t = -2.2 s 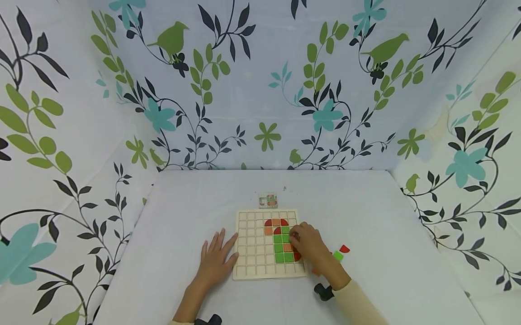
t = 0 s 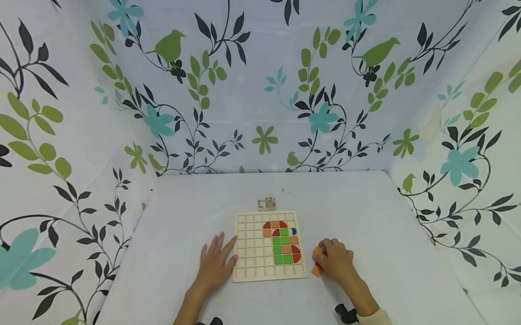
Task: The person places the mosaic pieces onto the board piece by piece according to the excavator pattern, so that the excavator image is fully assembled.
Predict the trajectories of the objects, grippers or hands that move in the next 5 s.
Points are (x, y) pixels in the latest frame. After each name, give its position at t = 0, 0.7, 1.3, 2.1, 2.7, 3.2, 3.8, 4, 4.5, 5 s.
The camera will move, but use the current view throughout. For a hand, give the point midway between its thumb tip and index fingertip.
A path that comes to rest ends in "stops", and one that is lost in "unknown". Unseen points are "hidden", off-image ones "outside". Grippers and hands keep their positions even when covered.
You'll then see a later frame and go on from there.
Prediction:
orange square tile: (317, 252) (310, 239) (299, 230) (268, 239) stops
red quarter-circle tile: hidden hidden (336, 243) (336, 243) (336, 243) (336, 238) (326, 239) (323, 238) (312, 236) (275, 245)
right hand: (314, 251) (305, 238) (293, 229) (263, 244) (286, 236) (329, 239) (320, 240) (317, 239) (306, 236) (272, 247)

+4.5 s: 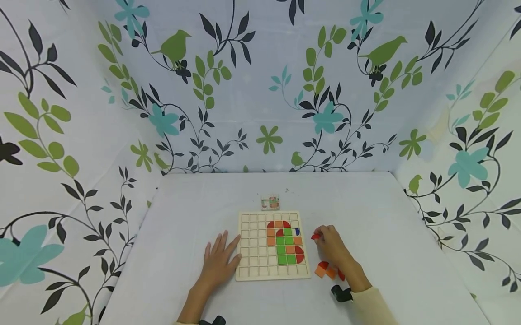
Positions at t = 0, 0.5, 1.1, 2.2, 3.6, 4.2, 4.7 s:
red quarter-circle tile: (316, 237) (278, 245) (271, 250) stops
red quarter-circle tile: (331, 255) (331, 255) (331, 255) (335, 251) (282, 252) (270, 260) (269, 258)
right hand: (310, 236) (275, 247) (267, 251) (331, 251) (275, 255) (264, 263) (265, 259)

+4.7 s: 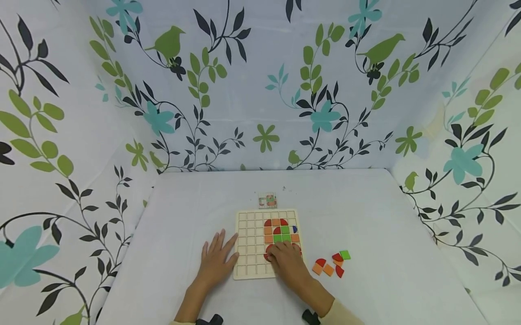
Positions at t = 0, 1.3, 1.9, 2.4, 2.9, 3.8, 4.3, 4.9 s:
green square tile: (344, 255) (344, 255) (343, 250) (315, 225) (309, 224) (265, 226) (261, 230) (259, 231)
right hand: (263, 257) (285, 257) (338, 251) (309, 226) (302, 224) (260, 226) (254, 233) (255, 235)

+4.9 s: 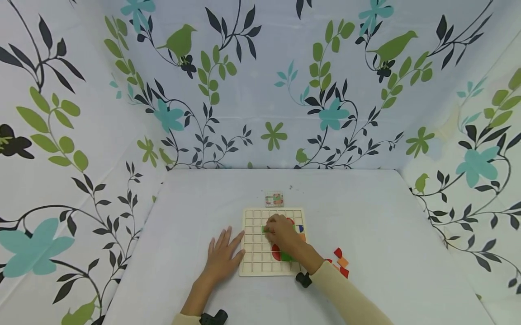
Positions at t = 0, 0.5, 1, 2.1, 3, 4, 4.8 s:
orange square tile: (343, 262) (343, 260) (343, 259) (328, 228) (291, 217) (258, 229) (258, 230)
right hand: (261, 233) (319, 243) (337, 257) (322, 227) (283, 220) (252, 232) (315, 238)

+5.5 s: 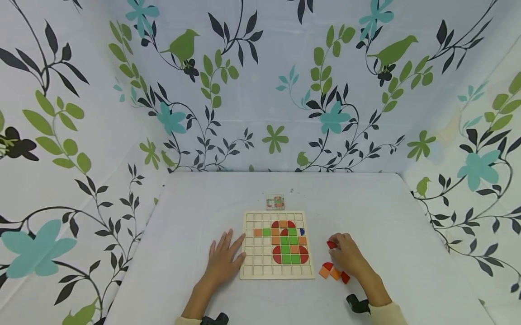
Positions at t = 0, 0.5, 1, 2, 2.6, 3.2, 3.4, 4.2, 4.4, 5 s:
red quarter-circle tile: (331, 245) (329, 243) (330, 242) (299, 218) (251, 230) stops
orange square tile: (335, 274) (335, 274) (335, 274) (335, 274) (335, 274) (335, 274) (335, 274) (335, 269) (336, 264) (338, 254)
right hand: (324, 245) (322, 242) (325, 241) (294, 218) (248, 231) (245, 234) (252, 235) (326, 266) (327, 263) (330, 253)

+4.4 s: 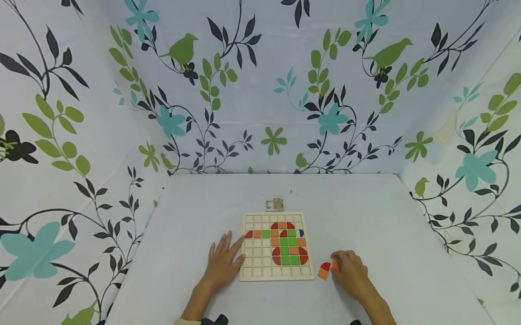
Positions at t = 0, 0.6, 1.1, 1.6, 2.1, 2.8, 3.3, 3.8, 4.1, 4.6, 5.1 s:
orange square tile: (335, 265) (337, 255) (321, 235) (262, 235) (246, 244) stops
orange square tile: (323, 274) (323, 274) (323, 274) (323, 274) (323, 274) (323, 274) (323, 274) (323, 273) (321, 273) (321, 267) (323, 253)
red quarter-circle tile: (326, 266) (326, 266) (326, 266) (326, 266) (326, 266) (326, 266) (326, 266) (326, 266) (325, 265) (323, 258) (322, 245)
right hand: (327, 264) (330, 254) (314, 234) (258, 236) (242, 245) (243, 243) (249, 249) (321, 268) (318, 274) (316, 267) (317, 253)

